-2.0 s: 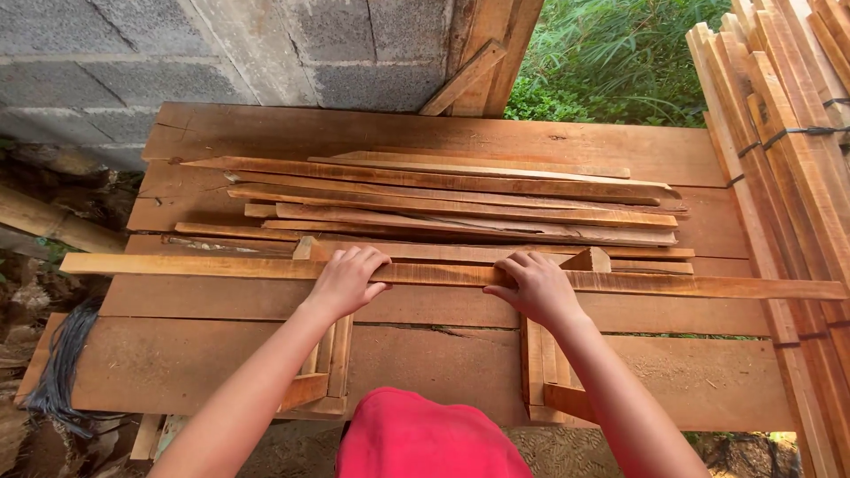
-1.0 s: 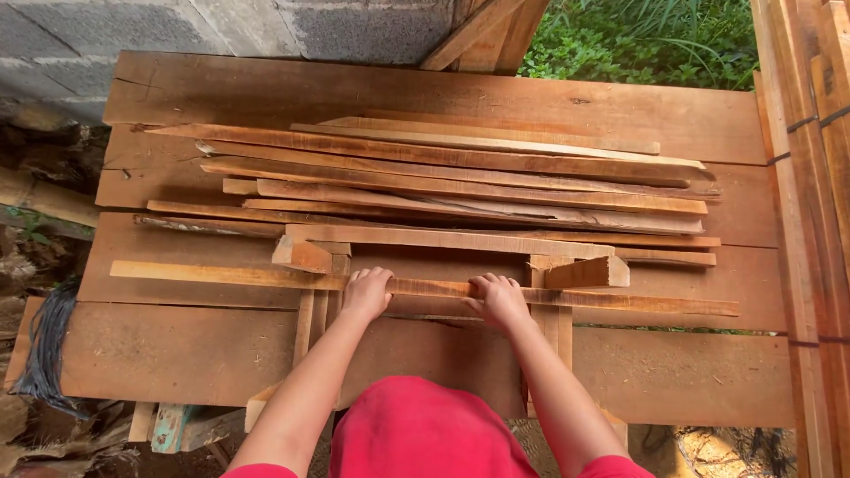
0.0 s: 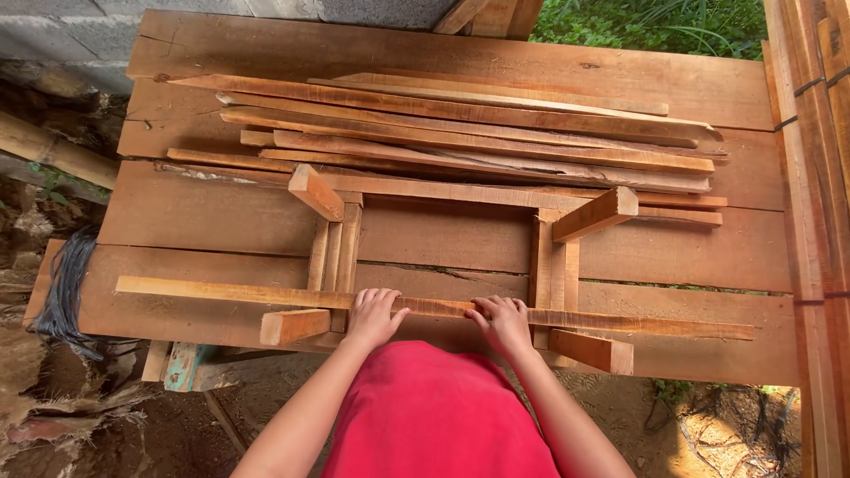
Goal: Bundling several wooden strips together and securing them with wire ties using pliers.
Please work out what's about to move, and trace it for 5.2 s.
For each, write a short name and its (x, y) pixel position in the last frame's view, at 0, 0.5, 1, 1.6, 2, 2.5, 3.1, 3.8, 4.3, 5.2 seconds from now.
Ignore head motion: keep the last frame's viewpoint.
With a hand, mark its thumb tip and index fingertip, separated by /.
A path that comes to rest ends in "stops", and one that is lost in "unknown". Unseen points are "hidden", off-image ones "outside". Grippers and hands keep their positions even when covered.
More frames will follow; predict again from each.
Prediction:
shorter wooden strip with a tapered end: (465, 143) (465, 143) (465, 143) (465, 143) (465, 143) (465, 143) (459, 154) (468, 165) (451, 221) (454, 246)
left hand: (403, 311)/(398, 295) (400, 313)/(391, 297) (406, 316)/(389, 307) (406, 316)/(398, 300) (405, 301)/(397, 305) (420, 171)/(411, 149) (404, 162)/(398, 137) (396, 172)/(393, 155) (397, 231)/(396, 205) (410, 249)/(406, 237)
right hand: (470, 314)/(474, 303) (469, 319)/(477, 305) (464, 322)/(480, 314) (461, 319)/(477, 307) (462, 300)/(473, 310) (476, 167)/(491, 145) (491, 173)/(501, 156) (525, 177)/(528, 157) (517, 243)/(517, 220) (467, 244)/(478, 242)

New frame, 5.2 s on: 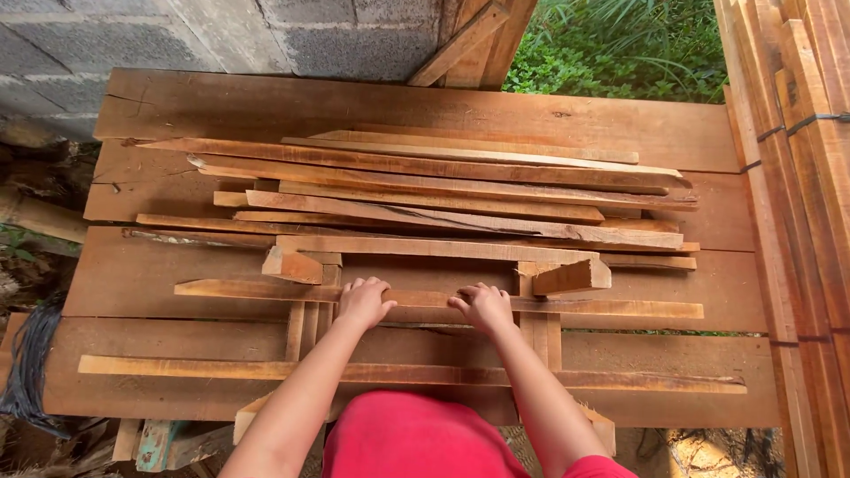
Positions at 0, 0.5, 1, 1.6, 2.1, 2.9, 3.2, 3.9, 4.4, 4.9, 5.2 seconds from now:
shorter wooden strip with a tapered end: (436, 300) (432, 341) (431, 353) (434, 336) (432, 333) (432, 353) stops
left hand: (392, 305)/(387, 291) (387, 344)/(382, 331) (390, 372)/(380, 341) (391, 377)/(374, 319) (391, 378)/(374, 319) (390, 373)/(379, 339) stops
right hand: (449, 300)/(460, 295) (446, 347)/(456, 338) (446, 356)/(457, 347) (433, 344)/(445, 331) (424, 335)/(437, 327) (421, 360)/(442, 351) (422, 361)/(442, 351) (425, 356)/(441, 343) (423, 355)/(441, 346) (425, 359)/(443, 344) (424, 359)/(442, 351)

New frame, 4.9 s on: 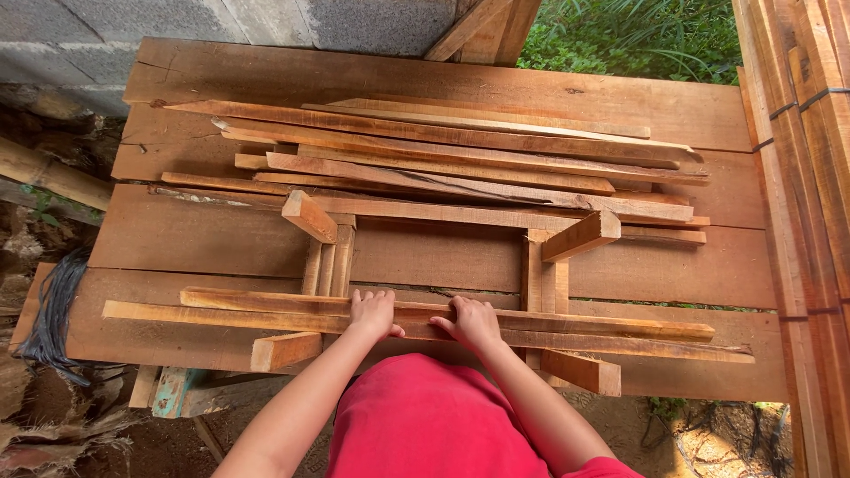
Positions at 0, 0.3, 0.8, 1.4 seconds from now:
left hand: (399, 333)/(390, 304) (399, 334)/(390, 307) (400, 333)/(393, 304) (406, 305)/(402, 303)
right hand: (435, 319)/(453, 308) (434, 318)/(451, 314) (438, 319)/(451, 311) (442, 289)/(450, 292)

